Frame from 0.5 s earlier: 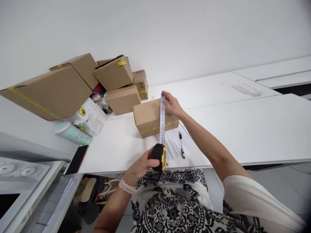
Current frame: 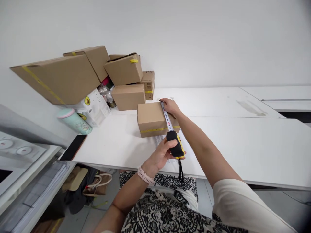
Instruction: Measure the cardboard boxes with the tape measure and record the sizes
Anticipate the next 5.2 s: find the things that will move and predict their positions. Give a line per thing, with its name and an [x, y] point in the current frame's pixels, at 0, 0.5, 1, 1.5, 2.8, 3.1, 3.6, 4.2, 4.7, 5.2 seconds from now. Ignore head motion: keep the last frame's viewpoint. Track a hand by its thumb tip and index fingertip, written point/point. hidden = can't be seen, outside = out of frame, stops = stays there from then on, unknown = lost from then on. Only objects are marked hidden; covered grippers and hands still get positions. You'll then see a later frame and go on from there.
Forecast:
small cardboard box with yellow tape: [156, 120] [156, 120] [156, 120] [156, 120] [161, 117] [163, 116] stops
yellow and black tape measure: [175, 144] [175, 145] [176, 146] [177, 146] [131, 128] [135, 120] [144, 129] [175, 139] [179, 142] [179, 142]
left hand: [177, 142]/[178, 138] [176, 142]/[178, 138] [178, 143]/[179, 138] [179, 144]/[179, 139] [130, 131]/[133, 119] [134, 120]/[138, 114] [144, 125]/[151, 121] [177, 132]/[179, 134] [182, 137]/[183, 135] [183, 137]/[183, 135]
right hand: [164, 103]/[160, 100] [164, 104]/[159, 102] [164, 104]/[158, 102] [163, 105]/[158, 103] [180, 107]/[179, 104] [181, 105]/[180, 103] [182, 100]/[181, 94] [167, 96]/[165, 96] [165, 98]/[165, 99] [165, 97]/[166, 99]

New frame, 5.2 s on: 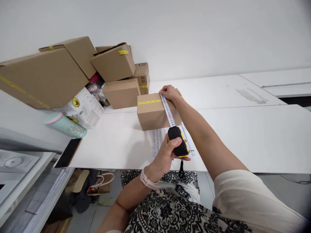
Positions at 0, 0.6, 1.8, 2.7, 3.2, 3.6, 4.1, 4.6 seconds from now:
yellow and black tape measure: [178, 142] [162, 129] [150, 98] stops
black and clear pen: [186, 156] [186, 156] [191, 153] [192, 146] [189, 147] stops
left hand: [182, 138]/[181, 133] [174, 139]/[154, 114] [178, 176]/[179, 161] [178, 170]/[178, 156] stops
right hand: [161, 92]/[161, 94] [183, 111]/[179, 121] [188, 146]/[181, 147] [178, 146]/[182, 150] stops

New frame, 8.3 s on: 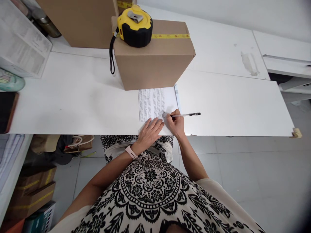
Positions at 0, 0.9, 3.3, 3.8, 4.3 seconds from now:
black and clear pen: [184, 115] [184, 116] [177, 196] [195, 121] [206, 116]
left hand: [162, 135]/[163, 122] [161, 135]/[164, 123] [168, 120]/[165, 117] [159, 115]/[160, 115] [152, 91]/[151, 83]
right hand: [168, 115]/[171, 118] [168, 115]/[172, 118] [149, 136]/[158, 142] [181, 103]/[181, 101] [184, 102]/[182, 90]

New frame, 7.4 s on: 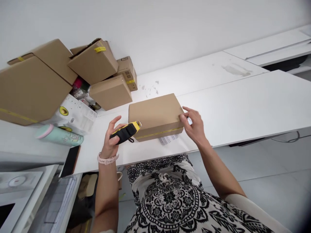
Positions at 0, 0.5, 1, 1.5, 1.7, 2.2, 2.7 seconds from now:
yellow and black tape measure: [126, 132] [139, 128] [118, 121] [110, 118] [108, 119] stops
left hand: [118, 136]/[121, 116] [135, 128]/[139, 113] [112, 114]/[115, 112] [106, 111]/[111, 112] [103, 112]/[109, 112] [102, 113]/[108, 116] [102, 114]/[108, 117]
right hand: [182, 116]/[180, 118] [153, 120]/[157, 125] [188, 96]/[189, 101] [177, 101]/[178, 102] [174, 101]/[172, 99] [171, 103]/[169, 99] [171, 103]/[169, 99]

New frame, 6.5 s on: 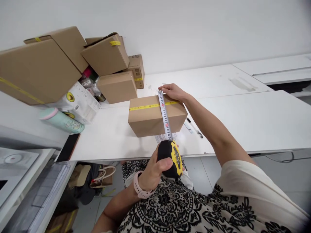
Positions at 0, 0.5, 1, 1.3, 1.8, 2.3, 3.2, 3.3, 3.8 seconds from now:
small cardboard box with yellow tape: [157, 115] [157, 115] [157, 115] [157, 115] [157, 115] [157, 115] [157, 115] [157, 115] [155, 104]
yellow and black tape measure: [170, 159] [173, 162] [174, 163] [174, 163] [161, 157] [144, 149] [136, 138] stops
black and clear pen: [195, 128] [195, 128] [195, 128] [195, 128] [195, 128] [195, 128] [201, 123] [195, 124] [182, 112]
left hand: [173, 160]/[176, 146] [173, 163]/[177, 150] [176, 166]/[178, 149] [176, 166]/[178, 148] [162, 168]/[158, 135] [148, 156]/[142, 135] [173, 156]/[170, 140] [177, 160]/[175, 142] [167, 155]/[170, 145]
right hand: [160, 90]/[158, 92] [159, 95]/[160, 97] [159, 96]/[160, 97] [159, 96]/[160, 97] [156, 120]/[153, 123] [198, 124]/[199, 124] [206, 126]/[200, 121] [199, 127]/[195, 123] [178, 111]/[183, 112]

